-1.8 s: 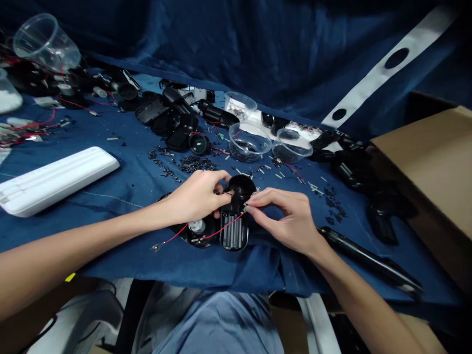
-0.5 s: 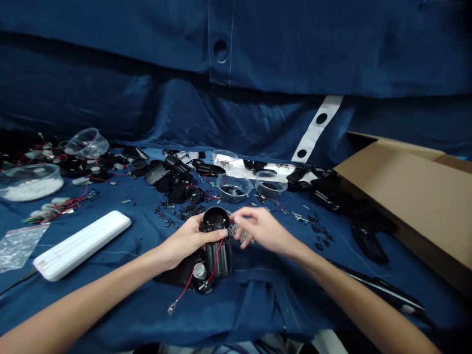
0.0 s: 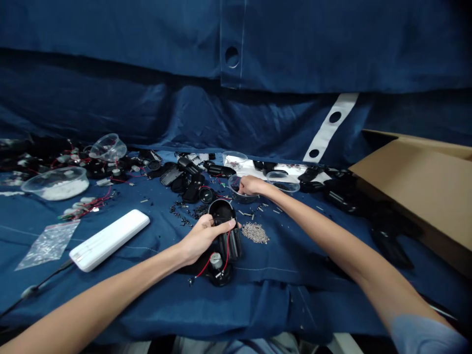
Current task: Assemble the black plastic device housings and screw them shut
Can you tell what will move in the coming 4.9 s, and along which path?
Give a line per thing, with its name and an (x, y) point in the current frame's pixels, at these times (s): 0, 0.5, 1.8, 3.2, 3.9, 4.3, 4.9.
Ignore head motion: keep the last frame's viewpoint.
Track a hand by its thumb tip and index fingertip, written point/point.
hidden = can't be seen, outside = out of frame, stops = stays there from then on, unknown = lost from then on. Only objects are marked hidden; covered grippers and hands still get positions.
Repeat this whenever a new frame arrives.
black curved housing shell: (226, 228) (223, 230) (231, 231) (232, 244) (237, 248) (233, 247) (242, 222)
black housing half with motor and red wires: (210, 268) (207, 273) (212, 272) (207, 283) (210, 283) (212, 288) (219, 292)
small black plastic insert: hidden hidden (245, 225) (242, 241) (251, 240) (246, 244) (251, 220)
left hand: (239, 221)/(238, 227) (239, 224)/(238, 233) (246, 231)/(243, 228) (252, 248)/(244, 239) (248, 245)/(247, 227) (243, 251)/(244, 227) (229, 216)/(228, 219)
right hand: (235, 194)/(238, 189) (235, 187)/(238, 184) (246, 227)/(247, 221) (240, 254)/(238, 221) (249, 246)/(231, 240) (244, 252)/(235, 244) (250, 219)/(238, 214)

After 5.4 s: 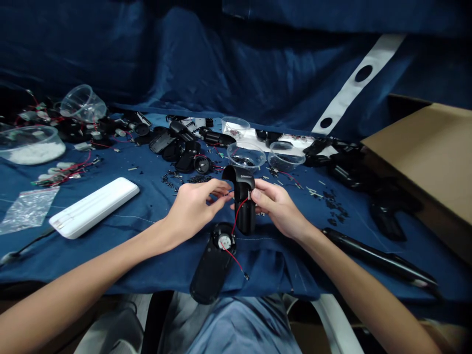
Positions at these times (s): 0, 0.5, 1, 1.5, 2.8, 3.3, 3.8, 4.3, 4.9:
black curved housing shell: (243, 200) (256, 208) (247, 208) (246, 210) (233, 199) (236, 204) (234, 203) (230, 202) (236, 192)
black housing half with motor and red wires: (212, 264) (213, 257) (209, 259) (208, 261) (200, 257) (200, 255) (197, 251) (192, 260) (206, 244)
left hand: (231, 197)/(231, 191) (253, 210)/(245, 204) (244, 201)/(242, 199) (244, 201)/(243, 199) (253, 207)/(241, 193) (245, 212)/(235, 192) (244, 221)/(231, 176) (243, 212)/(229, 174) (237, 192)/(232, 188)
right hand: (248, 192)/(235, 185) (252, 180)/(244, 203) (249, 183)/(234, 202) (250, 183)/(229, 194) (244, 194)/(234, 189) (239, 204)/(237, 195) unknown

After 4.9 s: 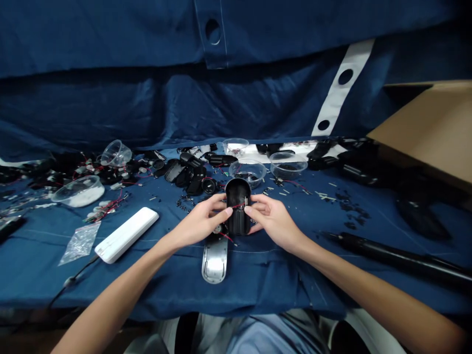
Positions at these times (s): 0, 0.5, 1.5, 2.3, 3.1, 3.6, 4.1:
black curved housing shell: (237, 206) (240, 204) (242, 203) (247, 208) (243, 205) (240, 210) (232, 213)
black housing half with motor and red wires: (215, 258) (210, 258) (254, 261) (258, 262) (250, 267) stops
left hand: (236, 207)/(235, 204) (239, 212)/(233, 212) (240, 217)/(237, 210) (237, 223)/(238, 210) (239, 218)/(235, 188) (236, 220)/(234, 193) (239, 223)/(229, 191)
right hand: (242, 207)/(242, 202) (225, 269)/(227, 251) (238, 215)/(244, 225) (239, 215)/(248, 227) (242, 214)/(252, 197) (240, 218)/(246, 203) (243, 253)/(264, 258)

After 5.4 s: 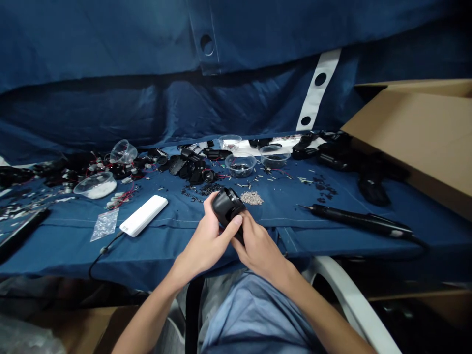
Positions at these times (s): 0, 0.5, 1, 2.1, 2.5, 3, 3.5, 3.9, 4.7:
black curved housing shell: (229, 211) (231, 216) (222, 220) (215, 228) (218, 242) (229, 238) (228, 246) (221, 251) (233, 251)
black housing half with motor and red wires: (237, 230) (237, 236) (230, 241) (222, 242) (226, 251) (227, 252) (229, 259) (227, 261) (244, 268)
black corded electric screwdriver: (359, 220) (359, 220) (359, 220) (359, 220) (359, 220) (359, 220) (359, 220) (359, 220) (248, 219)
left hand: (236, 218)/(220, 192) (239, 224)/(223, 195) (220, 214)/(220, 193) (226, 213)/(219, 211) (184, 217)/(223, 232) (202, 223)/(228, 213) (254, 266)/(239, 233) (246, 257)/(233, 236) (249, 251)/(242, 243)
right hand: (230, 234)/(230, 215) (237, 233)/(228, 213) (223, 251)/(218, 222) (219, 257)/(216, 225) (231, 261)/(218, 240) (229, 264)/(219, 236) (229, 272)/(221, 242) (293, 224)/(288, 205) (272, 273)/(265, 274)

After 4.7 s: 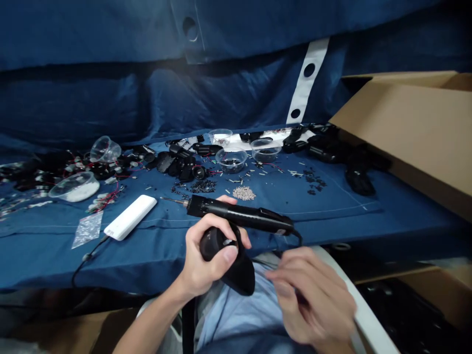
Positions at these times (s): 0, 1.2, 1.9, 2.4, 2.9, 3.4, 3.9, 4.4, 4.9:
black curved housing shell: (223, 252) (246, 267) (242, 263) (240, 256) (234, 239) (235, 252) (236, 257) (234, 268) (241, 270)
black housing half with motor and red wires: (235, 269) (243, 282) (237, 275) (236, 269) (231, 244) (239, 273) (239, 276) (236, 285) (238, 287)
black corded electric screwdriver: (240, 214) (419, 206) (408, 217) (405, 220) (400, 215) (398, 234) (385, 239) (401, 252) (378, 157)
left hand: (239, 251)/(233, 243) (264, 226)/(267, 220) (258, 222)/(261, 231) (258, 227)/(256, 233) (256, 236)/(260, 235) (223, 217)/(232, 232) (230, 221)/(232, 234) (236, 225)/(231, 243) (252, 224)/(252, 234)
right hand: (264, 270)/(257, 271) (419, 189)/(438, 187) (412, 200)/(424, 195) (406, 203)/(426, 199) (422, 197)/(415, 201) outside/(449, 224) (407, 211)/(383, 245) (422, 230)/(398, 256) (376, 135)/(374, 149)

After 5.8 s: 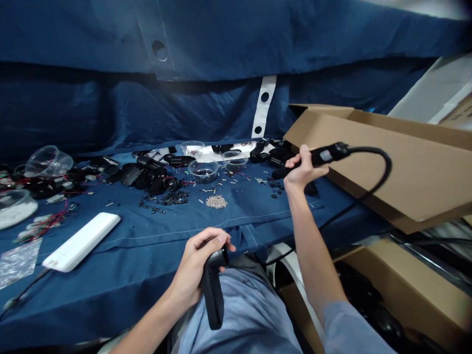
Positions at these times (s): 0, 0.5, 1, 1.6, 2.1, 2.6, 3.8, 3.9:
black curved housing shell: (215, 280) (214, 278) (216, 274) (200, 246) (198, 268) (198, 273) (187, 223) (193, 228)
black housing half with motor and red wires: (212, 295) (212, 292) (214, 291) (207, 290) (201, 289) (201, 293) (184, 255) (185, 257)
black corded electric screwdriver: (310, 160) (314, 164) (320, 208) (318, 202) (311, 214) (301, 230) (354, 203) (337, 183)
left hand: (228, 235)/(229, 243) (228, 230)/(230, 232) (220, 226)/(228, 236) (224, 246)/(230, 250) (183, 216)/(195, 248) (188, 214)/(191, 250) (204, 216)/(196, 209) (209, 231)/(197, 204)
right hand: (302, 147)/(303, 155) (310, 148)/(309, 157) (335, 194)/(320, 197) (321, 184)/(312, 194) unknown

